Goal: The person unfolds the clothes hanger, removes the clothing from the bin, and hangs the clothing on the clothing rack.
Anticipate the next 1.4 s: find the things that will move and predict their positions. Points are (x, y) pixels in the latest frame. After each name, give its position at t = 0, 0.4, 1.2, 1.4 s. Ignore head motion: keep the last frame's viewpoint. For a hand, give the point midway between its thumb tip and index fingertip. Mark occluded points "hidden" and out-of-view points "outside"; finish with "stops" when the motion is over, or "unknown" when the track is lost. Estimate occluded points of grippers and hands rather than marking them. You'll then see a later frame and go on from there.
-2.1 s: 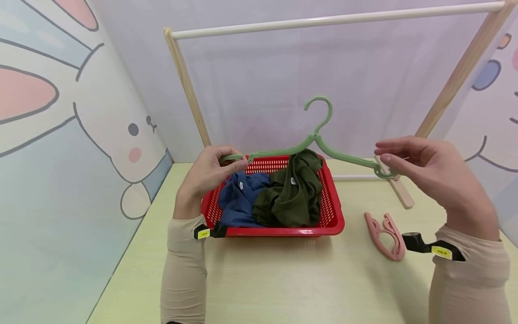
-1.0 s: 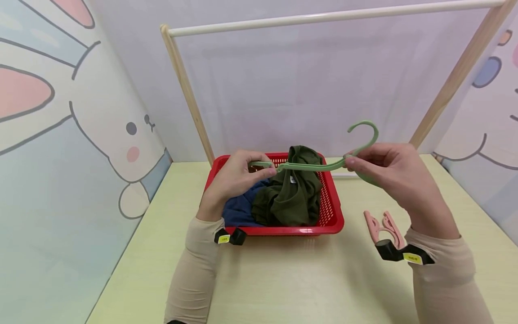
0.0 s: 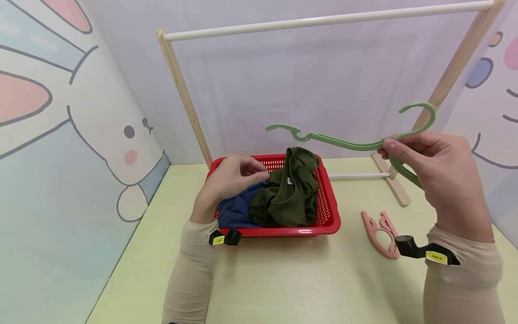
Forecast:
left hand: (268, 176) (269, 202) (273, 209) (267, 195)

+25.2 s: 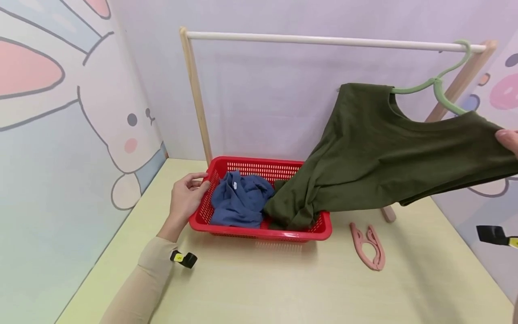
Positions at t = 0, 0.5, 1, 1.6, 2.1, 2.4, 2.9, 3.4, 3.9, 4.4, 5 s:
dark green sleeveless top: hidden hidden (384, 154) (384, 154) (384, 154) (382, 154) (381, 155) (388, 152) (391, 151) stops

